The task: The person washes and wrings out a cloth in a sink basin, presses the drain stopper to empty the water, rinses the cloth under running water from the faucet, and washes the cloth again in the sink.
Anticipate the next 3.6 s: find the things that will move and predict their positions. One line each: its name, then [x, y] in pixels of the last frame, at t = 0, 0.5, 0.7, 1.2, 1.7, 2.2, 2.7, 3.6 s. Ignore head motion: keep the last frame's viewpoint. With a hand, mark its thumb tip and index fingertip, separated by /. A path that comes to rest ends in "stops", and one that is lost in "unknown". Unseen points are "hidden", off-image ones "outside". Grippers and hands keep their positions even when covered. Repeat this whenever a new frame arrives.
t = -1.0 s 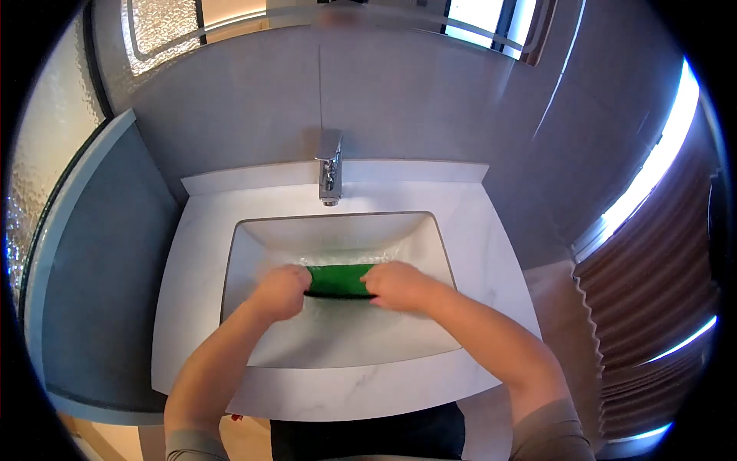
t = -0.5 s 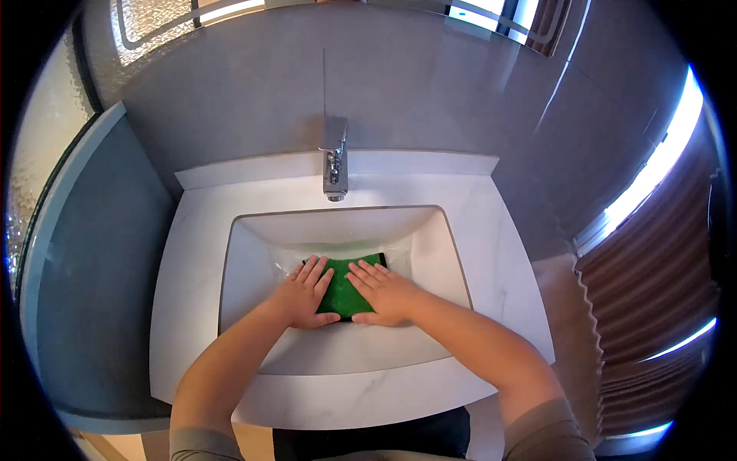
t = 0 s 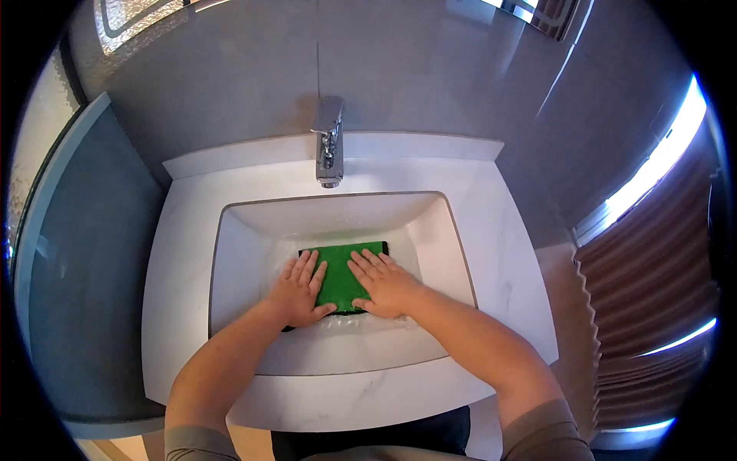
left hand: [332, 306]/[321, 262] [334, 307]/[319, 263] [335, 308]/[317, 263] [332, 309]/[327, 291] [319, 250]/[347, 261] [327, 294]/[315, 266] [329, 254]/[341, 266] [328, 254]/[337, 262]
right hand: [357, 300]/[354, 261] [361, 301]/[361, 263] [361, 300]/[363, 259] [355, 303]/[364, 283] [344, 273]/[342, 261] [375, 277]/[369, 247] [345, 276]/[333, 270] [347, 276]/[347, 258]

